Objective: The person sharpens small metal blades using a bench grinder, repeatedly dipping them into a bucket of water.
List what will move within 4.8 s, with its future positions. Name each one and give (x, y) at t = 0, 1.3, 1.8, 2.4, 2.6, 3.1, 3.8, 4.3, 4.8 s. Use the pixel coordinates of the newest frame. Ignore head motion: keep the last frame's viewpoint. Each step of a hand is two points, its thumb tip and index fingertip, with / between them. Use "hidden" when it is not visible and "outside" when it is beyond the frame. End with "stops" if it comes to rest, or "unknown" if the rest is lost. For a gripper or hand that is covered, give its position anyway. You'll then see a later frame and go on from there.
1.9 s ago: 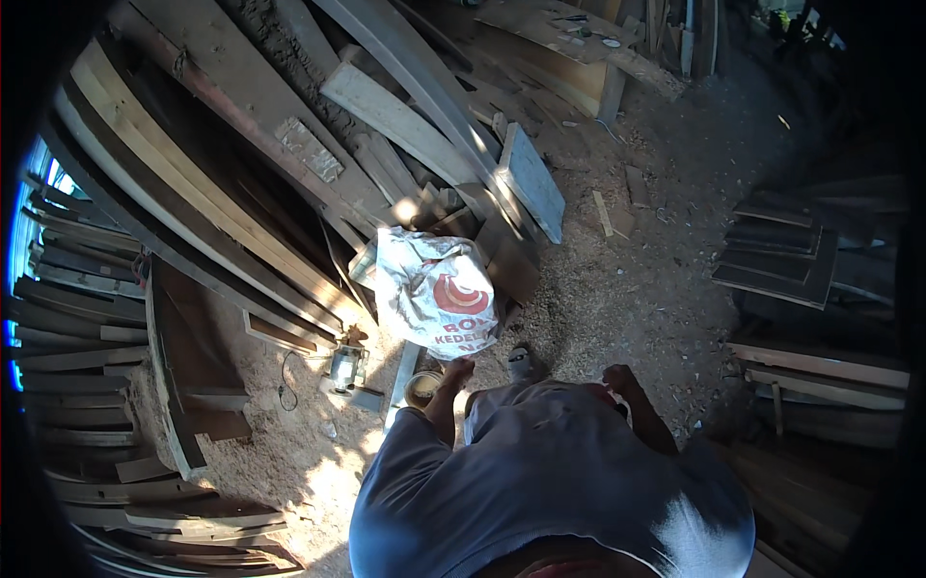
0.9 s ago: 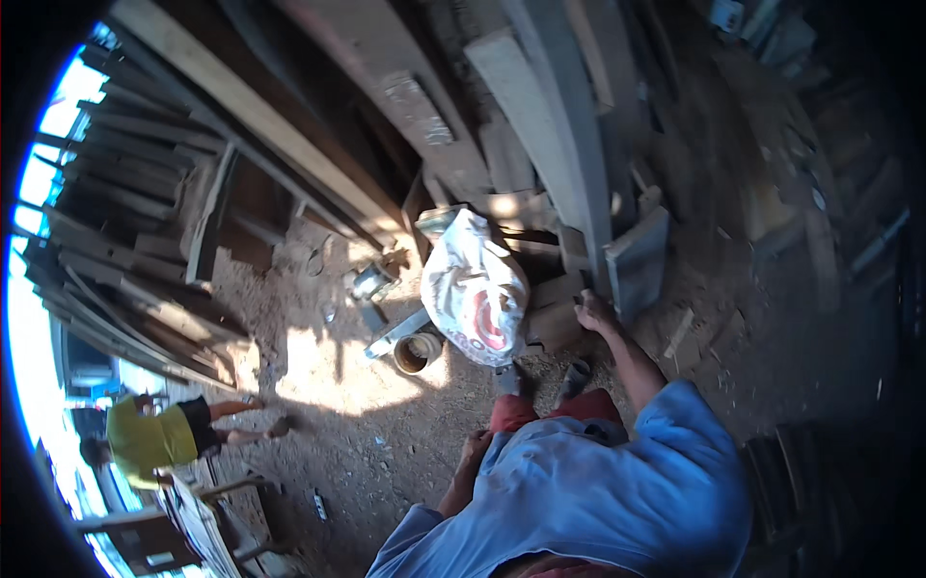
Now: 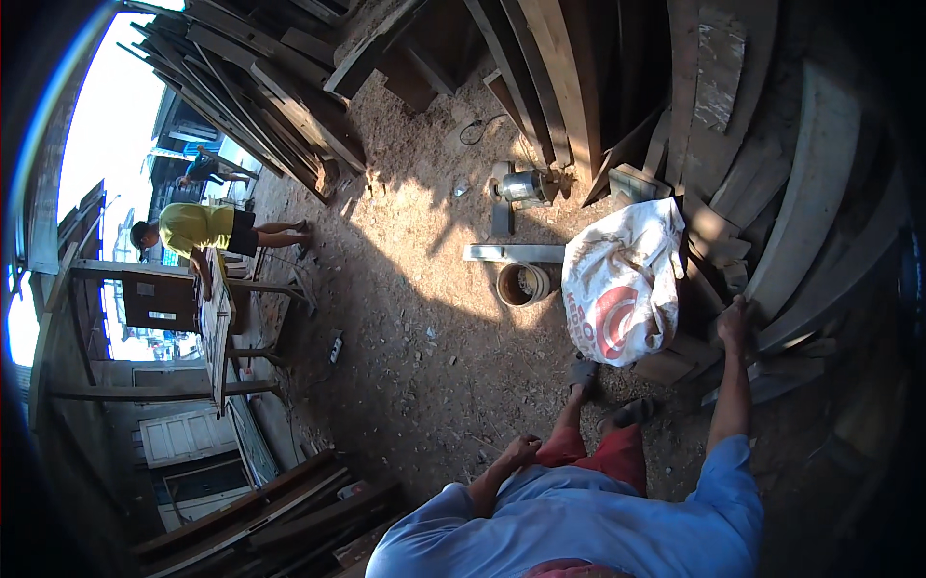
thick wooden block: (735, 277) (718, 341) (712, 362) (713, 362) (712, 372) (711, 406) (703, 411) (715, 467) (685, 490)
short brown board: (686, 351) (686, 351) (686, 351) (667, 370) (655, 373) (652, 387) (651, 386) (677, 385) (719, 330)
left hand: (540, 443)/(540, 442) (564, 416)/(563, 415) (566, 425)/(563, 419) (677, 400)/(683, 373) (657, 399)/(661, 374) (643, 399)/(646, 375) (645, 392)/(647, 382) (673, 385)/(676, 379) (711, 350)/(710, 329)
right hand: (730, 310)/(737, 299) (698, 353)/(729, 323) (700, 373)/(734, 352) (700, 375)/(732, 354) (702, 389)/(734, 370) (719, 410)/(734, 418) (713, 427)/(703, 423) (707, 523)/(709, 506) (678, 517)/(675, 513)

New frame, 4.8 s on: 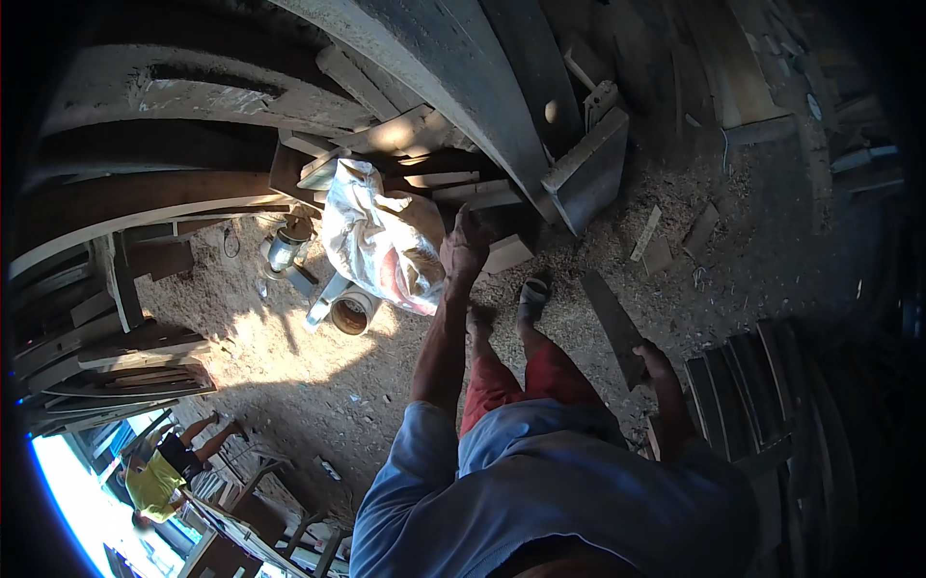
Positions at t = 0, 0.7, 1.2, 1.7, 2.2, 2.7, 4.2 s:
thick wooden block: (615, 328) (586, 314) (533, 323) (480, 330) (369, 364) (304, 390) (260, 355)
left hand: (487, 227)/(470, 212) (435, 377)/(432, 375) (425, 408)/(424, 400) (411, 473)/(418, 470) (396, 473)/(402, 467) (351, 471)/(357, 467) (209, 381)/(214, 379)
right hand: (638, 349)/(634, 345) (605, 332)/(606, 322) (595, 324)/(603, 326) (496, 334)/(506, 329) (371, 354)/(379, 348) (302, 386)/(308, 375) (270, 378)/(279, 367)

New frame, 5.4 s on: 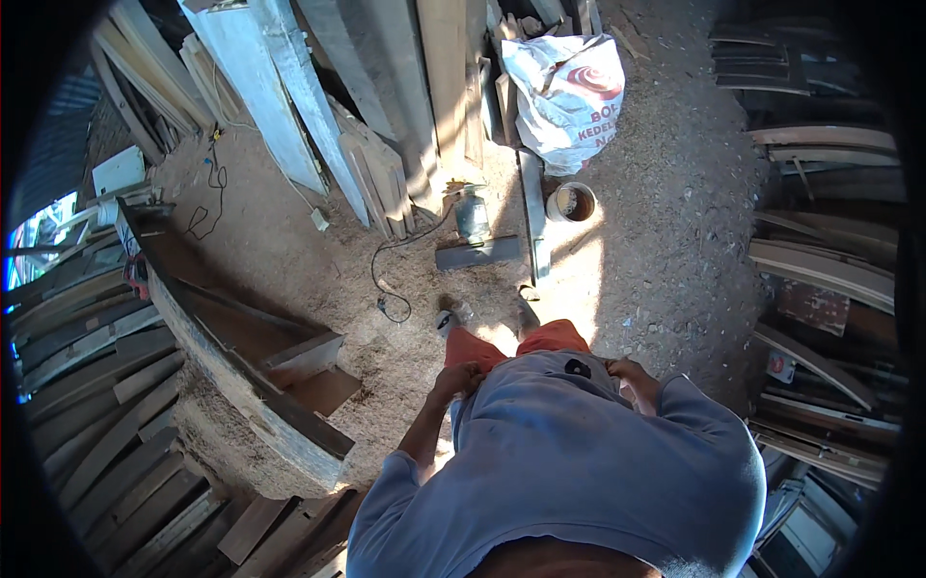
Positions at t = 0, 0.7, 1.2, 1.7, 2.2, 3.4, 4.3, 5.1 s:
thick wooden block: hidden (537, 392) (473, 376) (483, 380) (488, 382) hidden hidden hidden
left hand: (486, 378)/(479, 376) (408, 407)/(413, 405) (397, 341)/(401, 345) (408, 378)/(406, 381) (417, 371)/(417, 375) (423, 350)/(425, 354) (422, 326)/(428, 329) (444, 276)/(454, 277)
right hand: (605, 377)/(602, 369) (542, 415)/(540, 404) (516, 396)/(518, 389) (558, 379)/(555, 378) (569, 360)/(571, 359) (556, 345)/(561, 344) (487, 260)/(489, 253) (507, 262)/(508, 261)

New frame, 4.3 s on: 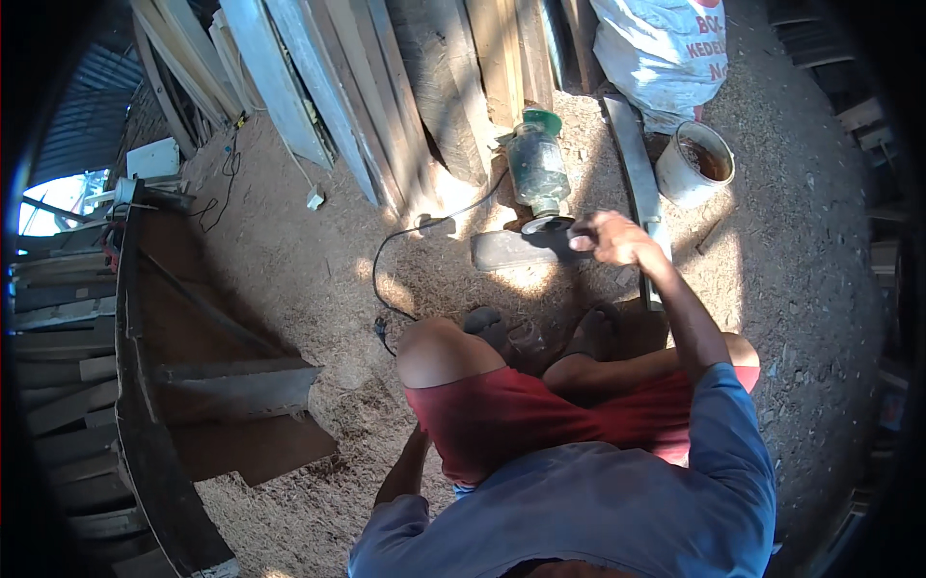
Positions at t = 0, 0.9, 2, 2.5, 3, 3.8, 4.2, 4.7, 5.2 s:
black plug with cord: (380, 327) (380, 327) (380, 327) (380, 327) (380, 327) (380, 327) (372, 333) (493, 224) (462, 232)
small metal blades: hidden (615, 272) (579, 281) (536, 297) (661, 236) (649, 205) stops
left hand: (451, 368)/(462, 374) (496, 278)/(514, 284) (526, 300)/(535, 302) (536, 301)/(538, 305) (406, 283)/(389, 285) (412, 304)/(391, 307) (432, 337)/(422, 334) (428, 281)/(437, 282) (418, 306)/(419, 304)
right hand: (578, 240)/(580, 231) (607, 263)/(608, 262) (590, 261)/(579, 269) (555, 292)/(546, 292) (653, 247)/(659, 248) (661, 191)/(660, 196) (607, 184)/(604, 190) (498, 269)/(480, 270) (481, 238)/(474, 233)

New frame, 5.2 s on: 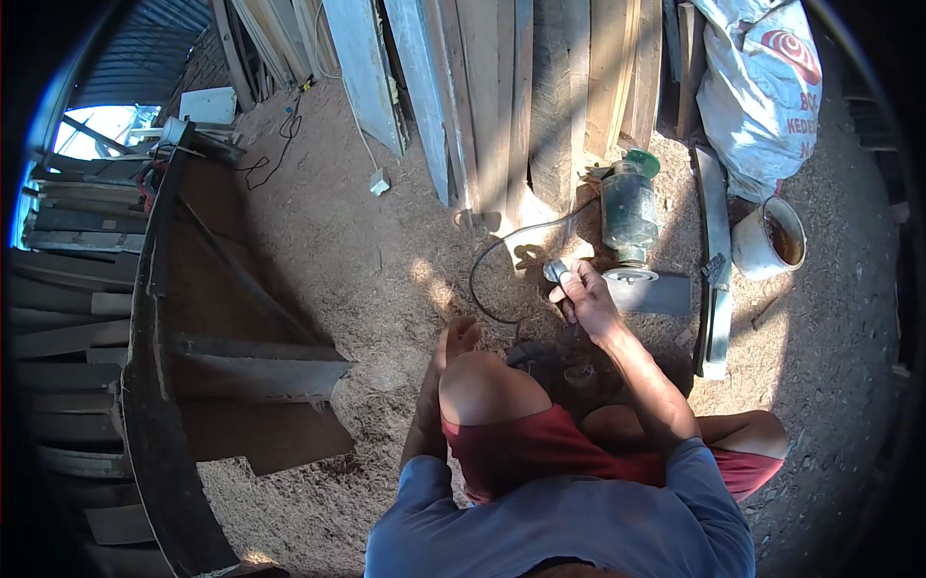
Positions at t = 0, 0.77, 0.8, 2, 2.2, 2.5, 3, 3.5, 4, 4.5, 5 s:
black plug with cord: (556, 272) (570, 305) (569, 305) (581, 311) (577, 306) (571, 302) (599, 288) (523, 271) (484, 268) (466, 277) (410, 286)
white power strip: (379, 182) (379, 182) (379, 182) (389, 217) (396, 257) (416, 306) (378, 286) (446, 265) (465, 259) (460, 270) (412, 283)
left hand: (473, 327)/(473, 324) (384, 188)/(360, 187) (378, 186)/(358, 185) (396, 217)/(374, 211) (403, 252)/(393, 252) (423, 302)/(429, 297) (366, 302)/(379, 286) (418, 273)/(451, 259) (439, 266)/(475, 253) (449, 274)/(466, 265) (423, 274)/(422, 269)
right hand: (564, 277)/(555, 269) (562, 294)/(563, 286) (562, 294)/(563, 286) (575, 300)/(575, 292) (571, 298)/(570, 291) (572, 296)/(569, 284) (591, 292)/(585, 275) (515, 270)/(513, 258) (477, 269)/(477, 249) (470, 281)/(472, 268) (701, 272)/(701, 268)

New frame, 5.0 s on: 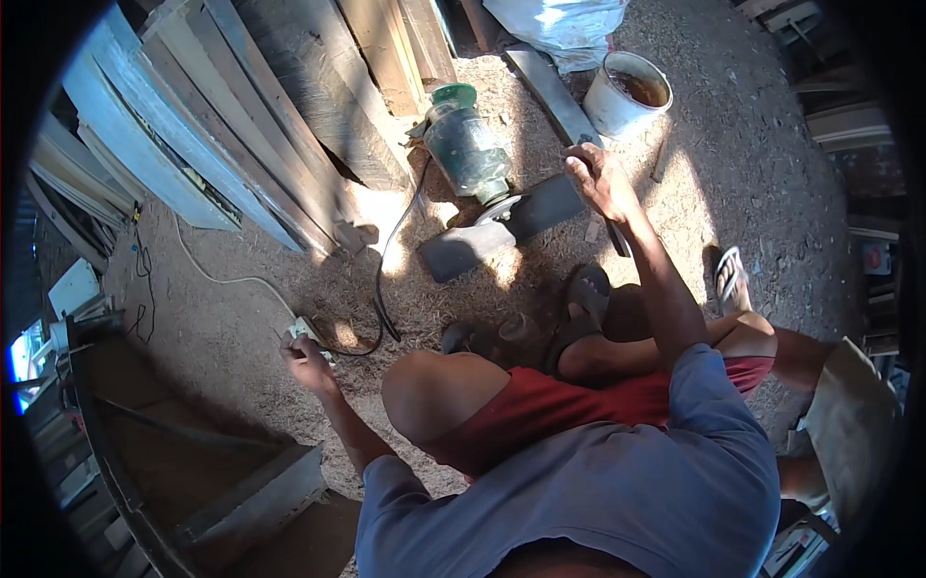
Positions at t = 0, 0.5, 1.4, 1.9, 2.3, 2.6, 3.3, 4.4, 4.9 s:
green bench grinder: (467, 149) (467, 149) (467, 149) (467, 149) (443, 164) (446, 162) (462, 155) (466, 154) (448, 165)
left hand: (313, 330)/(309, 325) (457, 420)/(472, 407) (494, 312)/(518, 310) (523, 338)/(510, 331) (506, 342)/(502, 339) (502, 345)/(500, 340) (476, 310)/(472, 305) (436, 196)/(433, 173) (444, 223)/(442, 214)
right hand: (565, 166)/(565, 161) (521, 293)/(521, 283) (581, 306)/(580, 301) (568, 183)/(566, 181) (480, 189)/(469, 173) (475, 181)/(462, 166) (473, 153)/(471, 153) (511, 139)/(517, 138) (506, 170)/(494, 146)

